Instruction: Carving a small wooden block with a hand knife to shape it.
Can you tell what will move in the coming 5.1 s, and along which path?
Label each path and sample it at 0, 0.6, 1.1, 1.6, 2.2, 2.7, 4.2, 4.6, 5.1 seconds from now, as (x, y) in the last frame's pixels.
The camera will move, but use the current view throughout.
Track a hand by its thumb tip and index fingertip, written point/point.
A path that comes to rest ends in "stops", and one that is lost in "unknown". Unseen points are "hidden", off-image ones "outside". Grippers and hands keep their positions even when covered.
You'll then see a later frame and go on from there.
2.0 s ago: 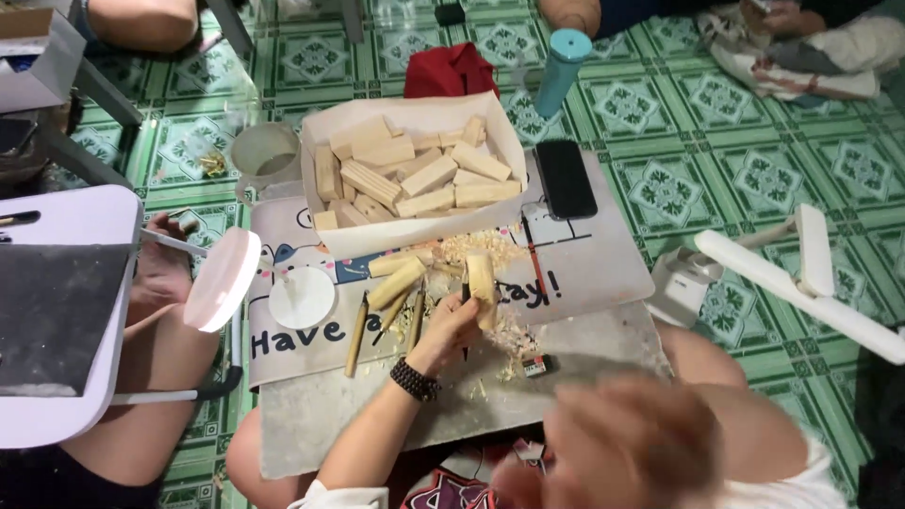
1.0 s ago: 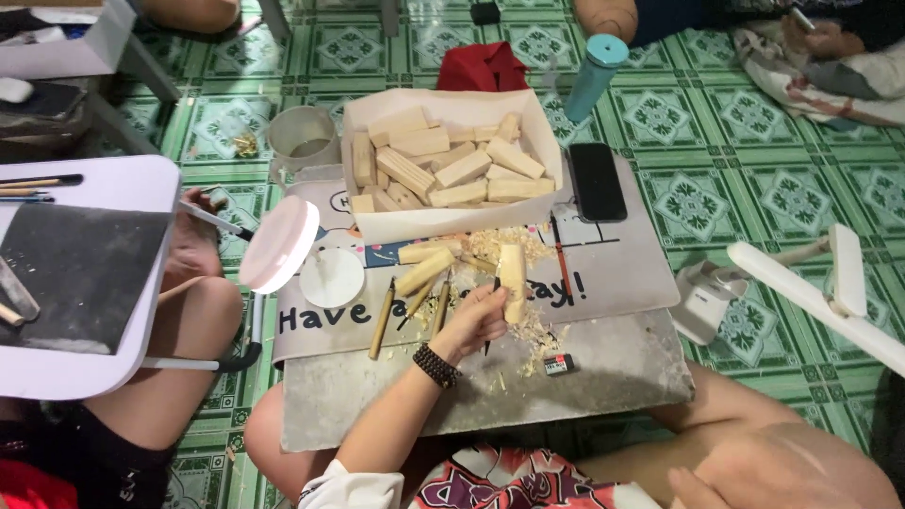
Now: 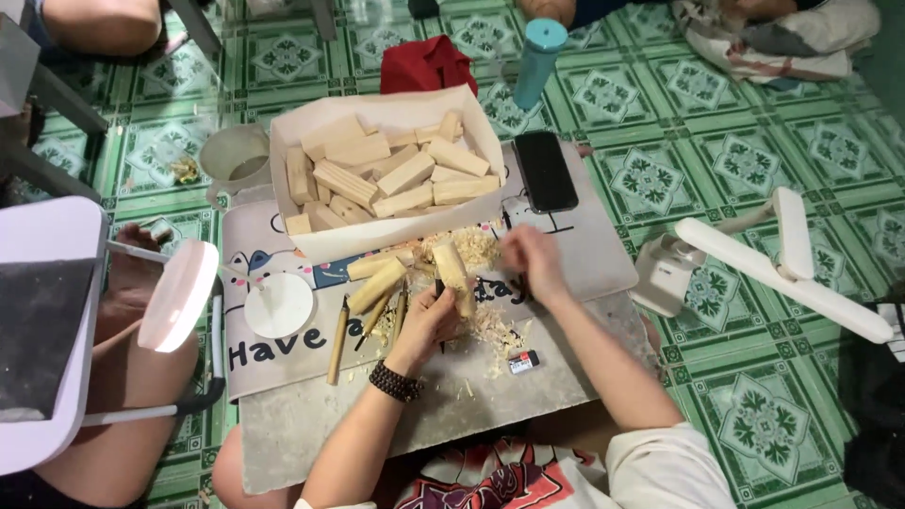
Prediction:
partly carved wooden block: (452, 277) (495, 263) (485, 273) (481, 275) (483, 275) (484, 277) (487, 271) stops
black-handled carving knife: (440, 304) (442, 292) (458, 299) stops
left hand: (456, 285)/(448, 311) (445, 284)/(451, 285) (469, 295)/(468, 290) (466, 296)/(466, 303) (465, 296)/(462, 308) (458, 290)/(465, 307) (469, 295)/(469, 297) stops
right hand: (520, 226)/(503, 243) (496, 260)/(494, 236) (466, 290)/(470, 253) (464, 288)/(462, 261) (461, 291)/(464, 262) (462, 288)/(468, 277) (468, 283)/(481, 259) (470, 280)/(481, 261) (469, 278)/(478, 268)

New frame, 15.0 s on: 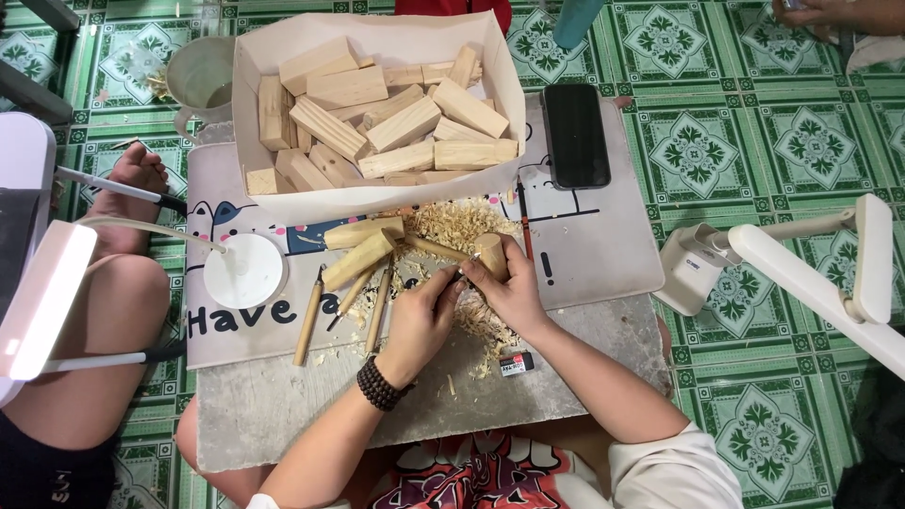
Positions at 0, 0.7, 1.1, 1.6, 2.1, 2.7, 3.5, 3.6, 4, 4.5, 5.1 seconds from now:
left hand: (463, 286)/(465, 270) (461, 282)/(467, 264) (459, 281)/(470, 274) (456, 282)/(466, 283) (457, 280)/(466, 277) (460, 288)/(467, 292) (459, 282)/(461, 276) (459, 278)/(463, 275) (461, 283)/(465, 282) stops
right hand: (466, 259)/(478, 243) (464, 264)/(483, 252) (468, 262)/(480, 246) (463, 264)/(475, 252) (463, 263)/(473, 257) (470, 268)/(479, 248) (462, 258)/(474, 263) (462, 257)/(475, 264) (464, 266)/(478, 251) (467, 271)/(482, 248) (467, 271)/(483, 246)

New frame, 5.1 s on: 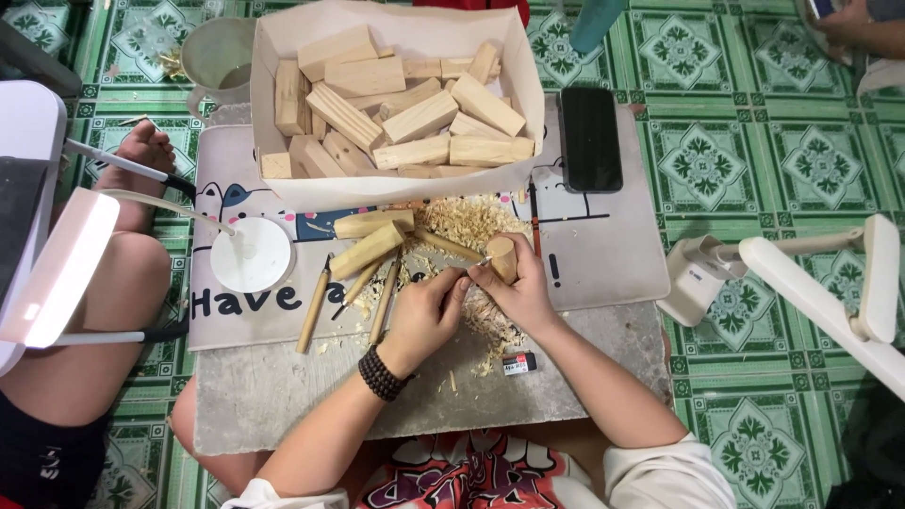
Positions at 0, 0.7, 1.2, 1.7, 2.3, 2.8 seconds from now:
partly carved wooden block: (502, 259) (481, 276) (500, 266) (495, 265) stops
left hand: (468, 283)/(473, 279) (457, 271)/(466, 278) (466, 279)/(473, 276) (447, 270)/(461, 275) (463, 277)/(469, 274) (473, 288)/(477, 280)
right hand: (474, 266)/(491, 242) (455, 269)/(469, 268) (482, 256)/(492, 238) (488, 253)/(479, 221) (478, 259)/(485, 228) (469, 279)/(483, 242)

